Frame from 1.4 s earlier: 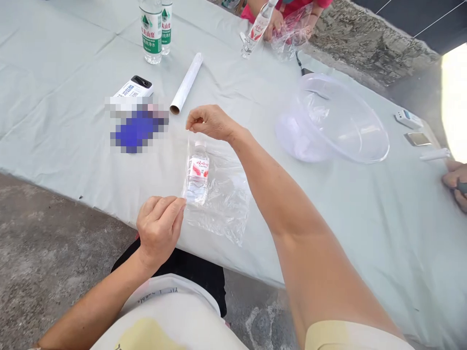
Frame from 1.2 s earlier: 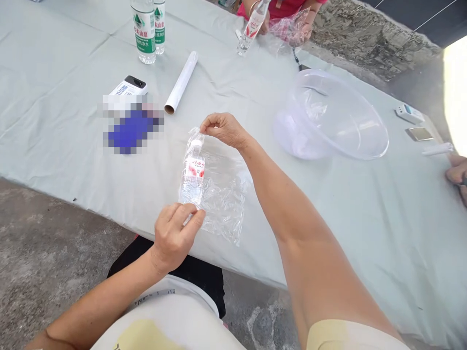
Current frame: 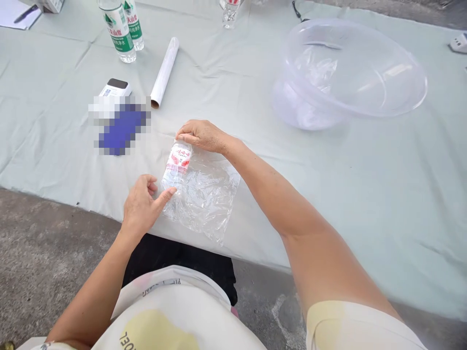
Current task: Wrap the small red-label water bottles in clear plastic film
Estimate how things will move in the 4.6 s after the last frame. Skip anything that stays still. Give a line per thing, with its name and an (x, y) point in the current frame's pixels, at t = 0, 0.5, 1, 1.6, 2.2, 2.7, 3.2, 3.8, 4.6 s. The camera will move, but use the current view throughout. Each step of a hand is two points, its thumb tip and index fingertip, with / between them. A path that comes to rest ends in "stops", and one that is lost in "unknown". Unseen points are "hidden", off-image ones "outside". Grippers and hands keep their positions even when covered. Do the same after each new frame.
small red-label water bottle: (177, 167) (206, 169) (227, 176) (262, 193) (294, 176) (246, 153) (218, 91) (228, 35) outside
small red-label water bottle: (231, 12) (231, 12) (231, 12) (231, 12) (231, 12) (231, 12) (231, 12) (231, 12) (211, 44)
clear plastic film sheet: (201, 190) (219, 187) (232, 192) (260, 196) (294, 175) (245, 152) (212, 85) (225, 32) outside
left hand: (169, 186)/(155, 184) (187, 202)/(204, 193) (213, 212)/(231, 211) (257, 264)/(272, 257) (233, 147)/(249, 159) (217, 153)/(218, 134) (197, 133)/(211, 129) (214, 139)/(215, 137) (217, 139)/(216, 135)
right hand: (179, 137)/(176, 144) (221, 147)/(214, 146) (238, 151)/(227, 139) (272, 154)/(269, 155) (349, 165)/(341, 160) (272, 138)/(280, 121) (258, 51)/(256, 50) outside/(248, 22) (197, 25)/(202, 10)

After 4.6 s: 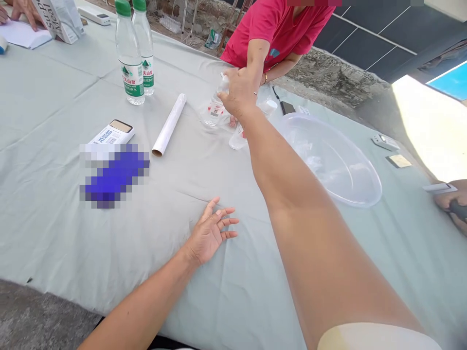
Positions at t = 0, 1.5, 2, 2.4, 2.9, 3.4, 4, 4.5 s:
small red-label water bottle: (216, 107) (202, 208) (185, 209) stops
clear plastic film sheet: hidden hidden hidden (326, 168) (268, 231) (238, 226) (249, 242) (243, 240)
left hand: (223, 210)/(219, 197) (196, 212)/(195, 202) (232, 249)/(250, 252) (235, 248)/(242, 250) (242, 241)/(241, 233) (233, 229)/(219, 228) (236, 232)/(228, 232) (237, 231)/(229, 231)
right hand: (210, 97)/(215, 87) (344, 172)/(330, 166) (299, 177)/(300, 174) (340, 153)/(343, 161) (277, 228)/(280, 224) (272, 238)/(269, 233) (266, 245)/(256, 241) (264, 243)/(258, 225)

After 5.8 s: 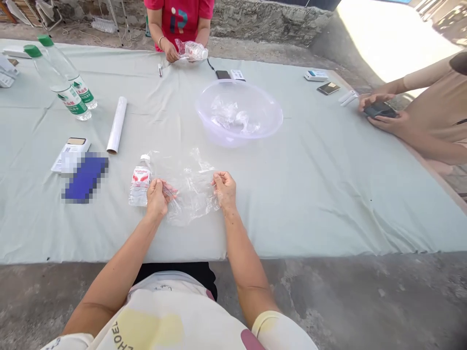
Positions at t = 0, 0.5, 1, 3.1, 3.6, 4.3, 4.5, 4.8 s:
small red-label water bottle: (140, 181) (140, 181) (140, 181) (140, 181) (140, 181) (130, 172) (160, 199) (170, 195)
clear plastic film sheet: (188, 190) (205, 198) (192, 202) (178, 202) stops
left hand: (162, 177)/(164, 184) (169, 188)/(165, 184) (163, 209)/(162, 186) (194, 206)/(193, 193) (187, 218)/(175, 193) unknown
right hand: (216, 173)/(217, 178) (244, 192)/(248, 186) (189, 197)/(192, 183) (193, 195)/(197, 181) (228, 174)/(231, 166) (123, 177)/(123, 152) (155, 199)/(156, 167) (165, 196)/(174, 175)

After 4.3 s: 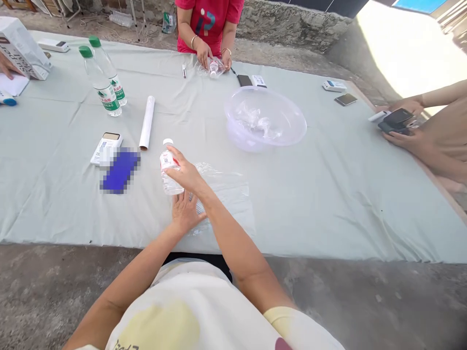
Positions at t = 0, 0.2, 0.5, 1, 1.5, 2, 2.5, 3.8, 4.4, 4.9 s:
small red-label water bottle: (171, 168) (201, 195) (201, 192) (191, 187) (190, 190) (190, 195) (188, 194) (192, 187) (194, 184) (209, 190)
clear plastic film sheet: (223, 199) (223, 199) (223, 199) (223, 199) (213, 199) (215, 203) (221, 210) (216, 202) (216, 200) (222, 203)
right hand: (169, 172)/(167, 149) (202, 195)/(198, 166) (200, 193)/(205, 173) (179, 195)/(189, 175) (193, 164)/(185, 160) (186, 172)/(179, 176) (195, 167)/(192, 173) (204, 173)/(201, 171) (202, 174)/(200, 170) (221, 182)/(213, 177)

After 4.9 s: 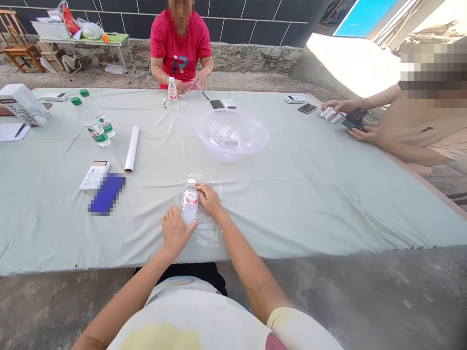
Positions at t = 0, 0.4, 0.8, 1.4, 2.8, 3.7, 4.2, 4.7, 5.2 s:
small red-label water bottle: (172, 91) (172, 91) (172, 91) (172, 91) (172, 91) (155, 127) (157, 170) stops
small red-label water bottle: (190, 202) (203, 202) (216, 202) (220, 215) (174, 130) (178, 102) stops
clear plastic film sheet: (200, 212) (207, 211) (216, 203) (220, 215) (174, 130) (179, 102) stops
clear plastic film sheet: hidden hidden hidden hidden hidden hidden hidden (225, 143) (198, 199)
left hand: (192, 220)/(182, 214) (208, 228)/(212, 222) (235, 249)/(233, 235) (207, 219)/(206, 211) (170, 187)/(177, 185) (175, 189)/(180, 187) (170, 187)/(174, 182) (173, 190)/(177, 187) (190, 198)/(191, 200)
right hand: (200, 194)/(192, 190) (220, 190)/(211, 187) (216, 175)/(220, 180) (220, 181)/(209, 178) (170, 112)/(172, 117) (154, 127)/(151, 126) (146, 166)/(146, 158) (224, 139)/(225, 141) (191, 218)/(183, 216)

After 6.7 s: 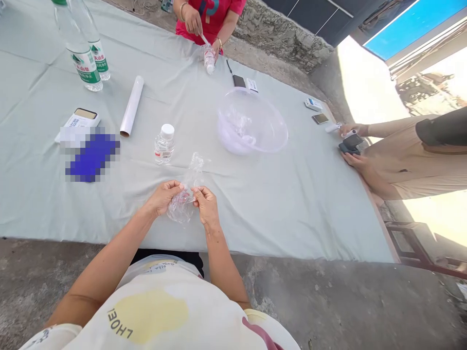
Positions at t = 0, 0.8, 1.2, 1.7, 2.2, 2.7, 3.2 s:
clear plastic film sheet: (186, 193) (194, 196) (203, 195) (199, 199) (192, 201) (172, 203) (165, 207)
left hand: (187, 186)/(180, 190) (175, 183)/(171, 182) (175, 180)/(172, 185) (180, 181)/(178, 185) (165, 181)/(165, 185) (144, 198)/(142, 196) (131, 203)/(129, 199)
right hand: (194, 187)/(195, 193) (228, 183)/(225, 184) (237, 194)/(233, 196) (228, 190)/(222, 180) (198, 181)/(192, 183) (177, 165)/(178, 169) (168, 166)/(174, 171)

